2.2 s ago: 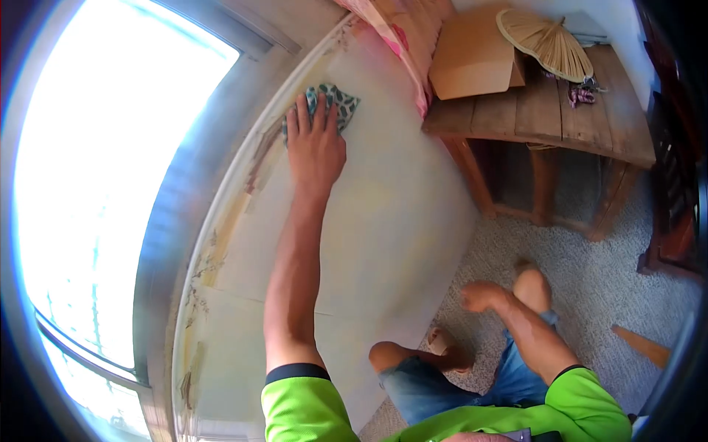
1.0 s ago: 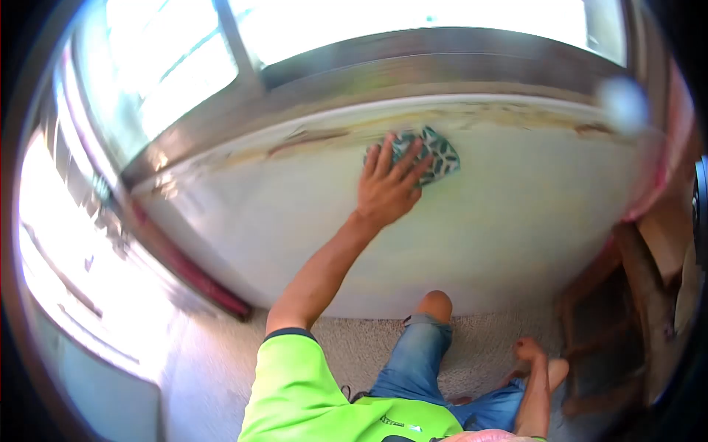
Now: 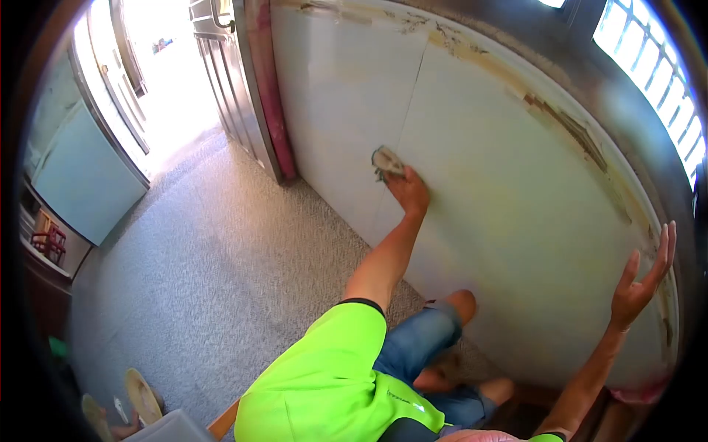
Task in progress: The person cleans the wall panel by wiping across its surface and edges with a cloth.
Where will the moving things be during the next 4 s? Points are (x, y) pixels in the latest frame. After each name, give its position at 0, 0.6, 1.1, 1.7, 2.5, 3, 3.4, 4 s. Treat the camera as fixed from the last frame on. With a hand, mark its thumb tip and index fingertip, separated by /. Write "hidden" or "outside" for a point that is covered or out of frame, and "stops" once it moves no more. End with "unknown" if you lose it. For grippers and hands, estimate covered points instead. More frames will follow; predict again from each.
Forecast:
green and white patterned cloth: (386, 162) (364, 148) (381, 15) (340, 156) (316, 116) (349, 206) (320, 166) hidden
left hand: (406, 164)/(383, 163) (378, 144)/(365, 144) (407, 29)/(385, 17) (352, 152)/(342, 154) (322, 109)/(319, 117) (347, 189)/(350, 194) (320, 150)/(324, 160) (323, 14)/(308, 7)
right hand: (643, 247)/(667, 222) (633, 176)/(652, 151) (596, 97)/(600, 55) (539, 84)/(515, 51) (538, 82)/(514, 52) (539, 93)/(527, 51) (536, 85)/(518, 50) (542, 84)/(523, 50)

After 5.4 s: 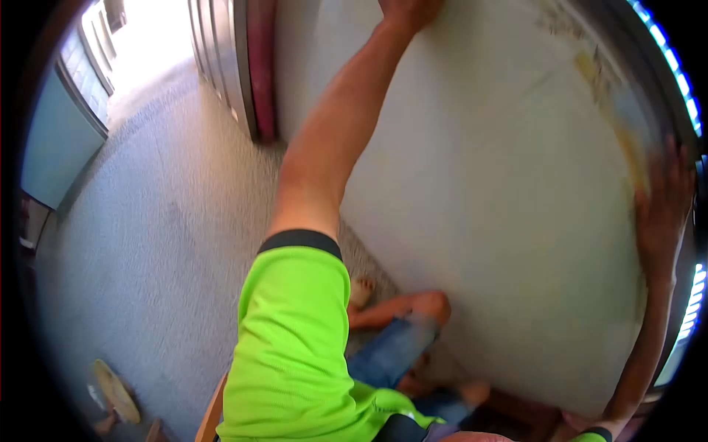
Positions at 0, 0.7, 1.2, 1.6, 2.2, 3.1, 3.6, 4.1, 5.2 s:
green and white patterned cloth: hidden (436, 252) (491, 347) (471, 393) (495, 430) (485, 383) (506, 393) (559, 406) (557, 404)
left hand: outside (432, 233)/(441, 243) (496, 345)/(495, 348) (489, 382)/(489, 372) (403, 343)/(406, 321) (535, 346)/(566, 332) (414, 336)/(428, 316) (427, 351)/(441, 327) (454, 332)/(465, 309)
right hand: (649, 185)/(651, 144) (598, 268)/(613, 249) (499, 393)/(501, 381) (485, 396)/(490, 386) (499, 435)/(503, 432) (493, 387)/(493, 378) (511, 399)/(511, 392) (569, 399)/(567, 402) (562, 396)/(563, 403)

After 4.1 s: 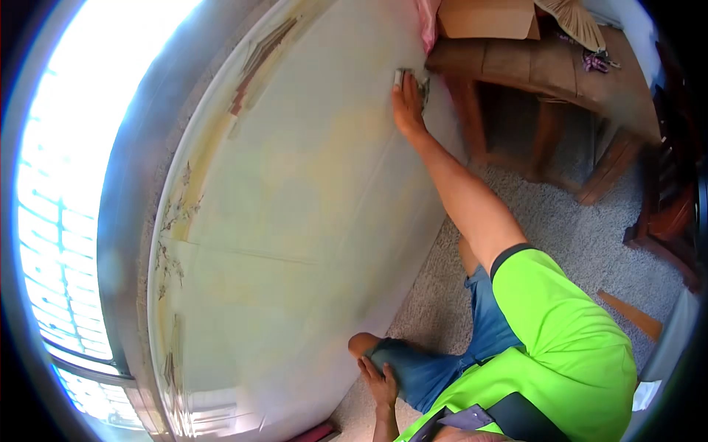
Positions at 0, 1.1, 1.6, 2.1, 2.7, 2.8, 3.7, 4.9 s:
green and white patterned cloth: (413, 86) (417, 82) (425, 78) (352, 120) (376, 105) (350, 120) (419, 92) (417, 89)
left hand: (387, 363)/(363, 355) (366, 338)/(344, 332) stops
right hand: (390, 84)/(403, 70) (400, 87)/(411, 67) (422, 85)/(423, 71) (344, 145)/(340, 116) (353, 136)/(362, 105) (332, 158)/(331, 122) (401, 99)/(416, 81) (400, 99)/(415, 78)

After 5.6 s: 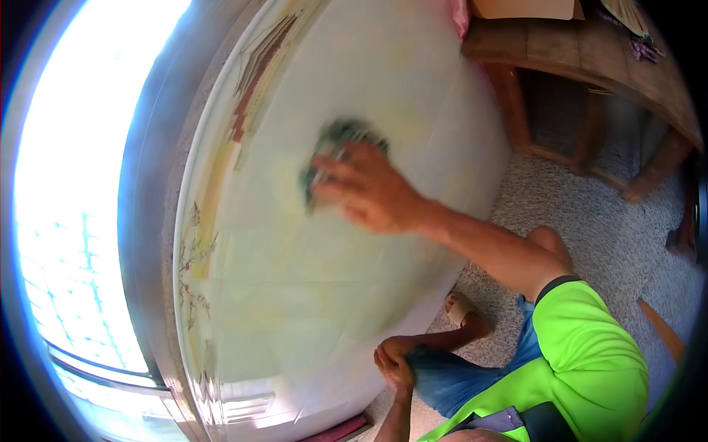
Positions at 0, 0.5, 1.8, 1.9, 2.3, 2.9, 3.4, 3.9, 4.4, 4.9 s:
green and white patterned cloth: (341, 152) (320, 220) (239, 252) (239, 230) (209, 272) (197, 237) (241, 77) (226, 89) (223, 115) (211, 96)
right hand: (346, 200)/(323, 174) (329, 266)/(303, 244) (265, 286)/(228, 265) (262, 274)/(227, 252) (240, 305)/(200, 291) (222, 283)/(183, 256) (233, 119)/(225, 66) (214, 128)/(215, 78) (231, 143)/(212, 129) (208, 130)/(208, 105)

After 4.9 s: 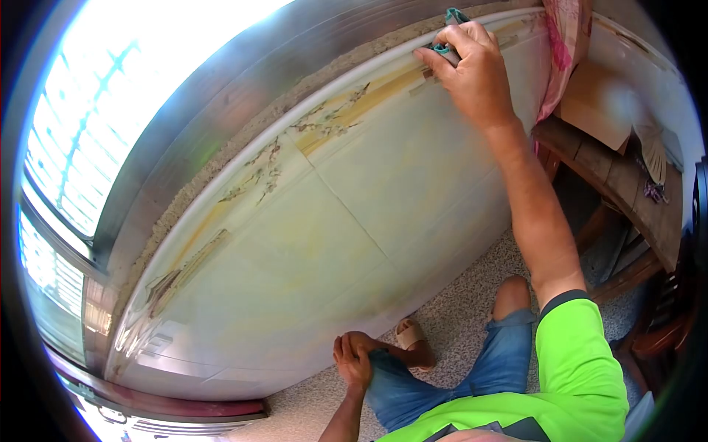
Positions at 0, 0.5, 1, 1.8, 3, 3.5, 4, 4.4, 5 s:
green and white patterned cloth: (451, 36) (448, 28) (438, 64) (437, 64) (451, 46) (412, 49) (504, 32) (438, 71) (526, 41)
right hand: (422, 50)/(439, 38) (431, 48)/(436, 36) (430, 74)/(419, 56) (429, 77)/(418, 57) (438, 68)/(439, 36) (403, 76)/(399, 39) (484, 34)/(503, 20) (423, 105)/(435, 60) (525, 25)/(527, 14)

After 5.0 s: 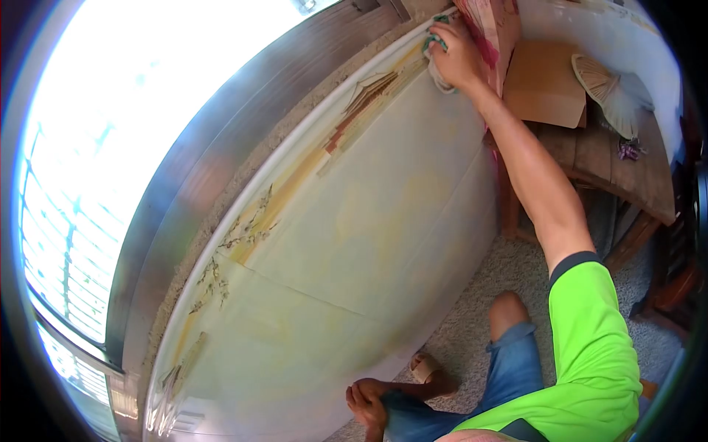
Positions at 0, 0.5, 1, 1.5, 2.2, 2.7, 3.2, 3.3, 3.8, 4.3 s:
green and white patterned cloth: (439, 55) (447, 64) (447, 63) (446, 62) (444, 61) (442, 70) (432, 80) (417, 94) (409, 105) (397, 120)
right hand: (432, 38)/(432, 24) (423, 27)/(429, 23) (422, 28)/(427, 27) (422, 30)/(425, 27) (422, 28)/(426, 27) (428, 39)/(429, 26) (418, 47)/(418, 33) (403, 60)/(403, 45) (398, 67)/(396, 51) (380, 81)/(375, 65)

